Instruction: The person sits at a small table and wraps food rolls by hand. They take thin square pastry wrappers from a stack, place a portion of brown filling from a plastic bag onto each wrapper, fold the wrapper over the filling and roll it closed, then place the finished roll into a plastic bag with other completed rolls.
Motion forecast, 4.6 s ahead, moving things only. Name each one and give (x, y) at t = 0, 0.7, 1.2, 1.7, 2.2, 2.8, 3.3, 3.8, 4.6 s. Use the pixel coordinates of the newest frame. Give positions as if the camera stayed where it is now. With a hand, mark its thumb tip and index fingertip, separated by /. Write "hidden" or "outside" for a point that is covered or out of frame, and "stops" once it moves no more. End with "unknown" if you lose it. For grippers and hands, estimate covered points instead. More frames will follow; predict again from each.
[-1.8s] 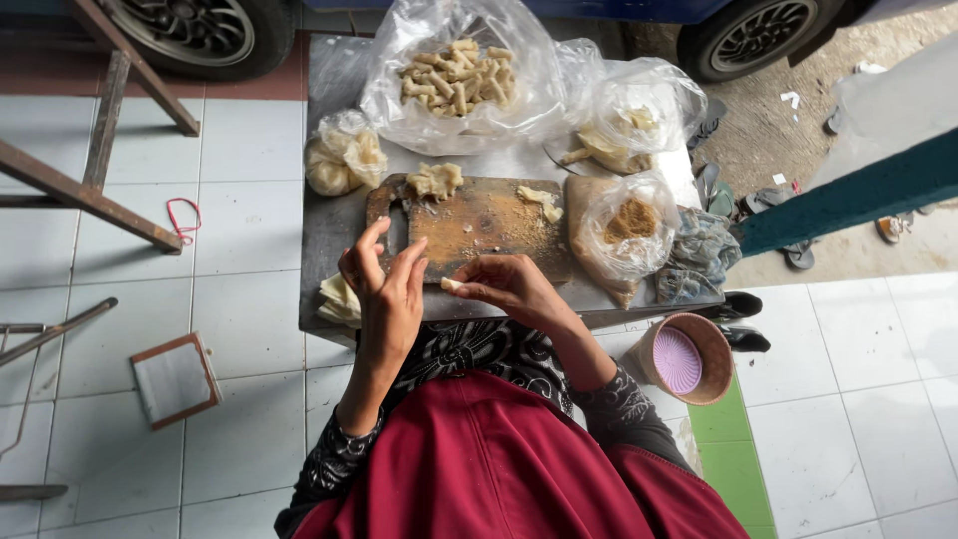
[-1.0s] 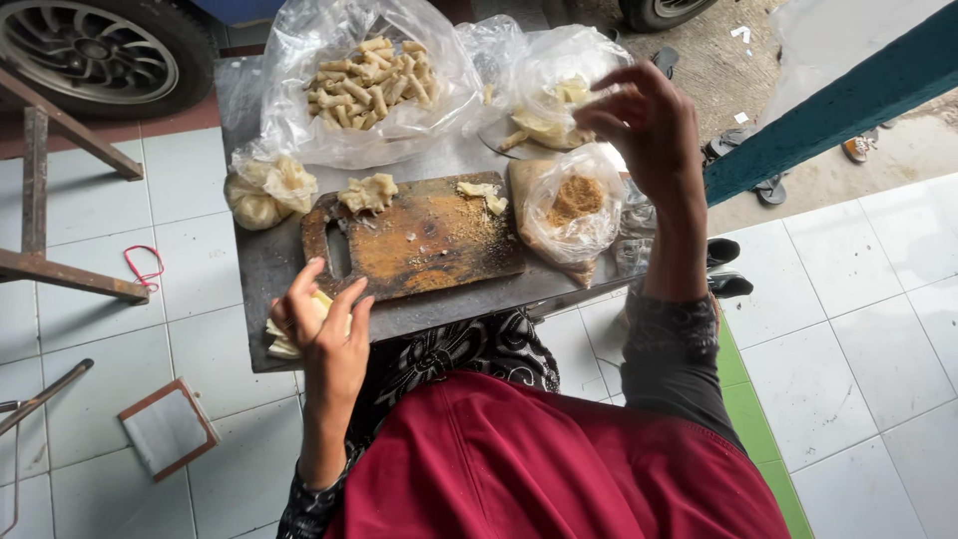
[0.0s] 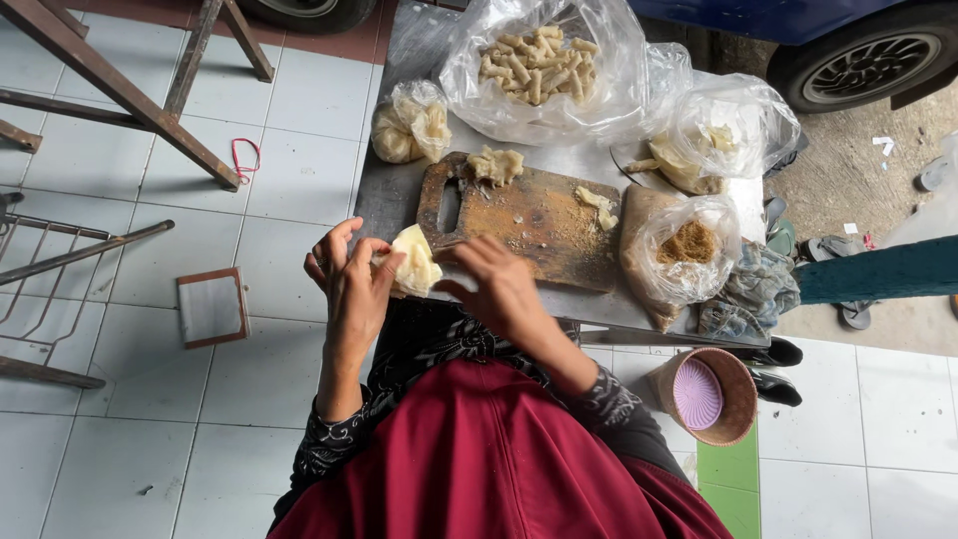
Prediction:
thin square pastry wrapper: hidden (446, 229) (499, 229) (503, 241) (507, 254) (509, 253) (527, 264) (511, 225) (504, 231)
thin square pastry wrapper: hidden hidden hidden hidden hidden hidden (493, 263) (428, 261) (500, 276)
small bunch of pastry wrappers: (416, 258) (445, 233) (500, 230) (499, 242) (498, 256) (493, 256) (477, 259) (416, 257) (447, 253)
left hand: (401, 257)/(386, 248) (414, 259)/(406, 242) (394, 259)/(392, 225) (448, 249)/(447, 225) (491, 253)/(501, 237) (496, 249)/(504, 233) (484, 250)/(495, 238) (415, 243)/(422, 227) (455, 250)/(465, 234)
right hand: (440, 286)/(443, 259) (467, 239)/(460, 227) (514, 237)/(513, 227) (587, 228)/(585, 222) (531, 256)/(535, 235) (533, 253)/(534, 235) (553, 253)/(548, 234) (518, 236)/(515, 217) (523, 270)/(527, 233)

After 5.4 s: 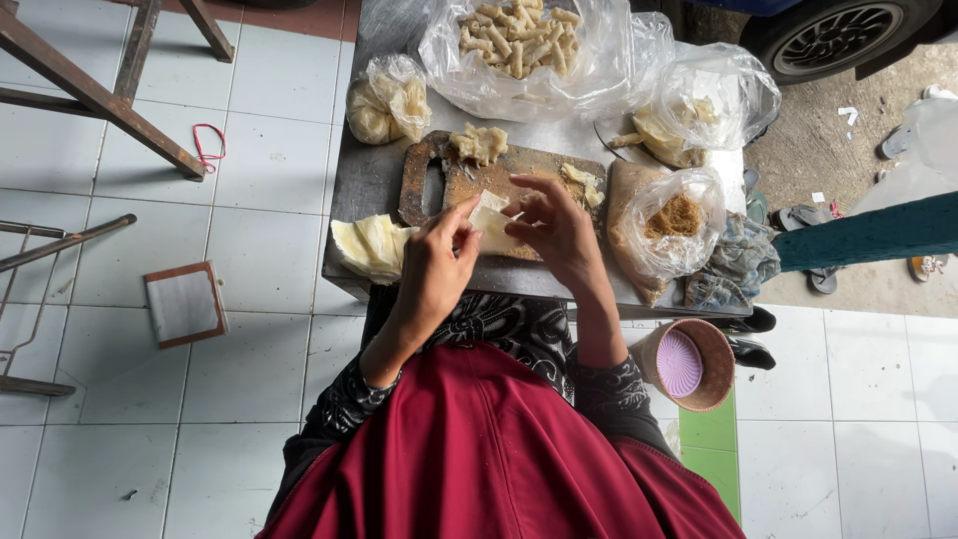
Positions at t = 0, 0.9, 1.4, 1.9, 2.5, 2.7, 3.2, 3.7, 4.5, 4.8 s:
left hand: (478, 234)/(476, 199) (488, 248)/(485, 245) (487, 250)/(489, 227) (488, 255)/(491, 233) (487, 255)/(488, 234) (487, 257)/(488, 233) (486, 256)/(486, 235) (481, 249)/(490, 227) (469, 246)/(456, 232) (465, 246)/(460, 243)
right hand: (507, 226)/(512, 179) (528, 178)/(484, 146) (544, 168)/(499, 173) (554, 187)/(506, 177) (539, 196)/(495, 196) (528, 224)/(490, 200) (545, 203)/(492, 189) (669, 217)/(692, 183) (685, 198)/(728, 189) (566, 210)/(591, 196)

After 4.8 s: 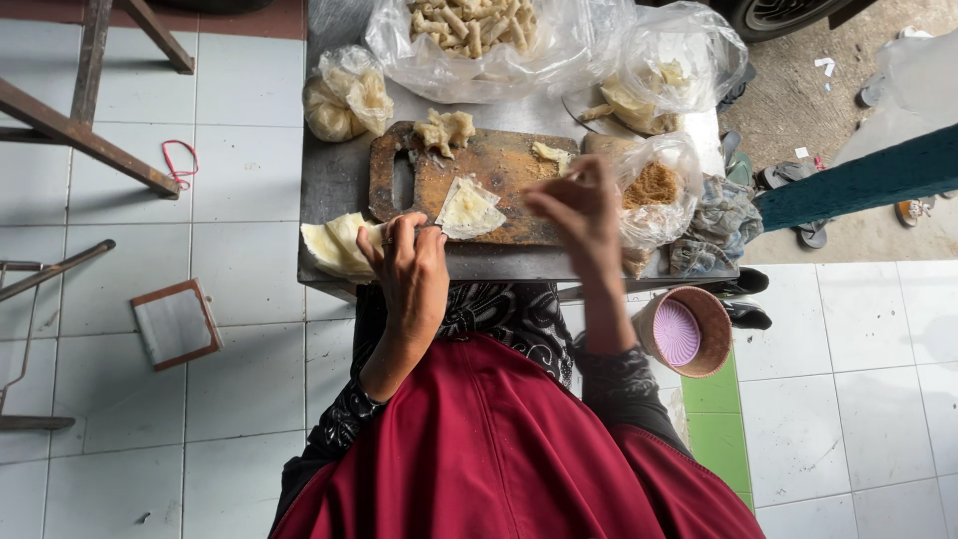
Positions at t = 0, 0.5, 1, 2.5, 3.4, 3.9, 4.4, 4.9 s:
left hand: (443, 238)/(438, 235) (445, 230)/(443, 230) (449, 227)/(455, 209) (455, 225)/(464, 217) (455, 237)/(453, 224) (461, 228)/(451, 219) (453, 218)/(447, 217) (457, 219)/(448, 216)
right hand: (541, 190)/(564, 172) (469, 222)/(474, 211) (493, 221)/(513, 195) (493, 218)/(515, 187) (484, 227)/(477, 199) (473, 211)/(478, 188) (468, 214)/(468, 198) (468, 212)/(472, 187)

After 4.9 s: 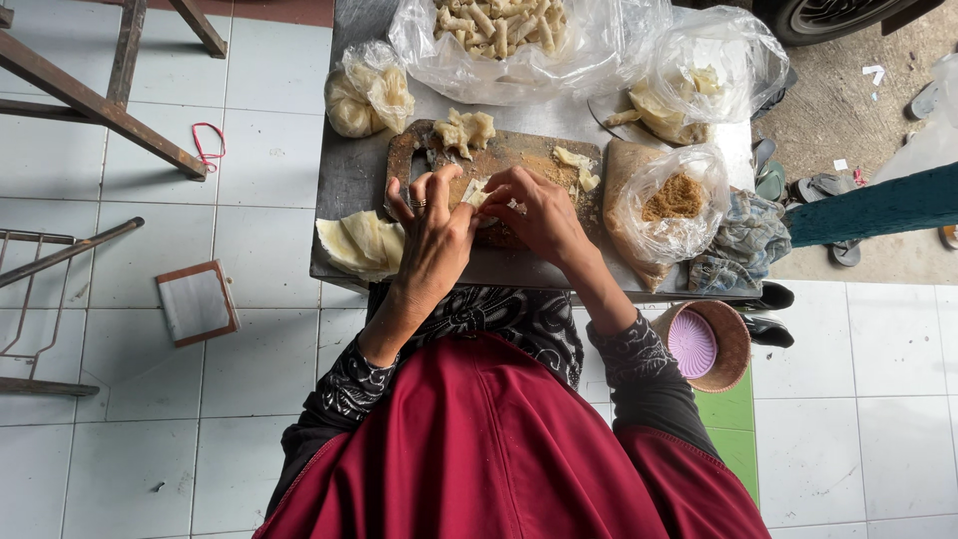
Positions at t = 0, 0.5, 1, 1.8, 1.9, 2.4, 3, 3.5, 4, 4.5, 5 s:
left hand: (476, 218)/(467, 215) (476, 216)/(470, 210) (478, 214)/(470, 204) (476, 207)/(472, 201) (471, 206)/(471, 197) (462, 201)/(459, 205) (466, 212)/(453, 179) (472, 206)/(468, 206) (464, 206)/(466, 196) (487, 212)/(472, 197) (488, 217)/(480, 200)
right hand: (488, 212)/(493, 188) (484, 214)/(489, 190) (485, 210)/(489, 198) (490, 207)/(500, 191) (487, 204)/(493, 189) (479, 183)/(482, 165) (503, 182)/(525, 142) (488, 201)/(490, 178) (482, 198)/(490, 167) (498, 217)/(503, 172) (488, 217)/(529, 173)

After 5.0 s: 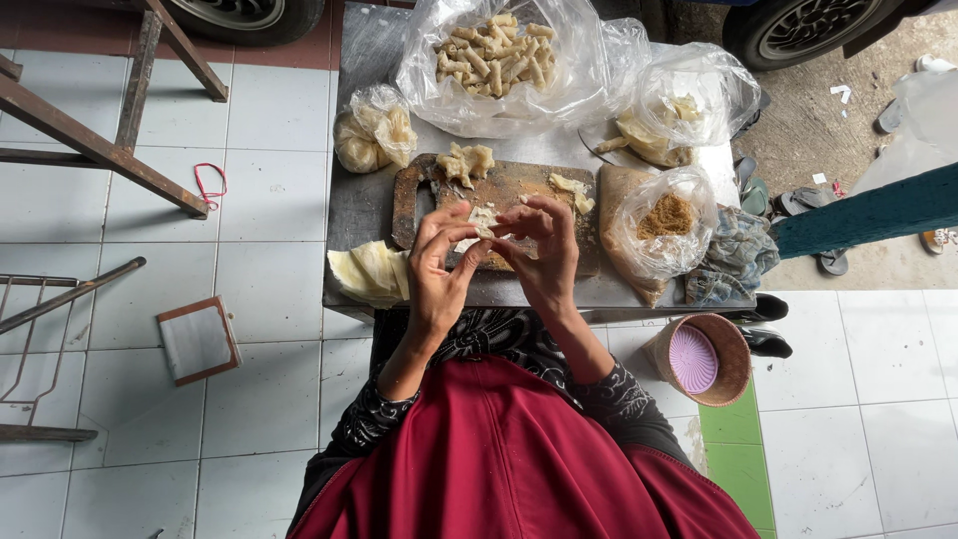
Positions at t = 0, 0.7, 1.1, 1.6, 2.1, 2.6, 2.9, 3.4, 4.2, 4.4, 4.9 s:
thin square pastry wrapper: (485, 234) hidden hidden (487, 226) (504, 212) (499, 248) (485, 236) (450, 255) (457, 242) stops
kitchen knife: (594, 141) (594, 141) (594, 141) (594, 141) (594, 141) (594, 141) (594, 141) (659, 139) (502, 277) stops
left hand: (490, 245)/(482, 229) (481, 244)/(482, 223) (468, 245)/(456, 225) (487, 234)/(481, 219) (501, 223)/(497, 206) (497, 259)/(497, 241) (493, 241)/(487, 227) (460, 255)/(450, 244) (458, 250)/(450, 242) (460, 248)/(451, 245) (458, 249)/(453, 251)
right hand: (490, 245)/(527, 202) (783, 201)/(813, 189) (743, 210)/(767, 197) (700, 219)/(729, 201) (759, 187)/(781, 172) (676, 208)/(671, 190) (673, 188)/(657, 158) (689, 155)/(697, 124) (535, 324)/(536, 287) stops

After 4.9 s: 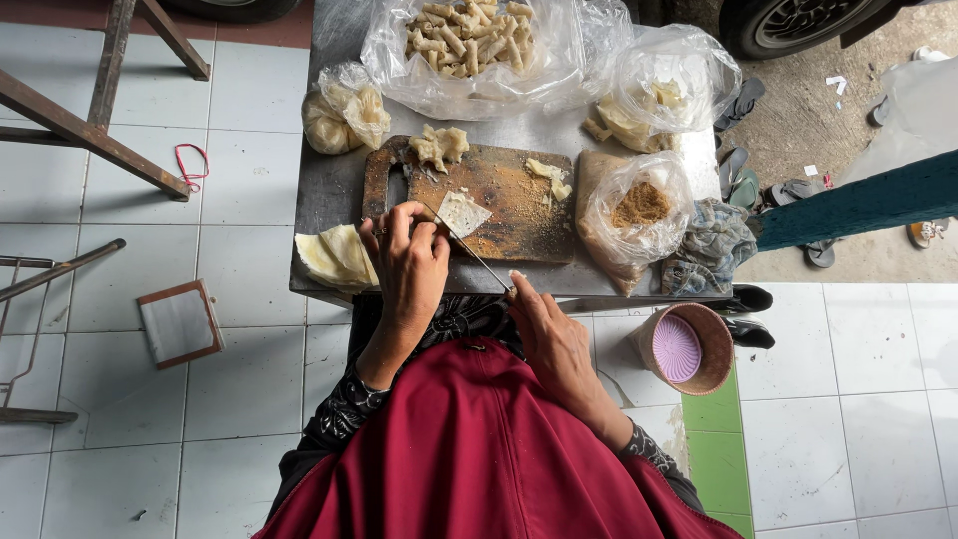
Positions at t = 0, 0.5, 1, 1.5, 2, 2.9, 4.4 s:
thin square pastry wrapper: (442, 231) (433, 235) (451, 203) (456, 5) hidden hidden hidden
kitchen knife: (486, 266) (496, 226) (771, 234) (718, 165) (692, 175) (681, 164) (681, 164)
left hand: (438, 233)/(432, 235) (442, 237)/(433, 232) (458, 209)/(453, 200) outside (426, 161)/(412, 154) (433, 234)/(433, 226) (440, 231)/(439, 218)
right hand: (513, 313)/(517, 273) (538, 282)/(537, 243) (760, 250)/(784, 223) (706, 176)/(749, 129) (697, 162)/(754, 119) (650, 199)/(665, 167) (502, 220)/(517, 190)

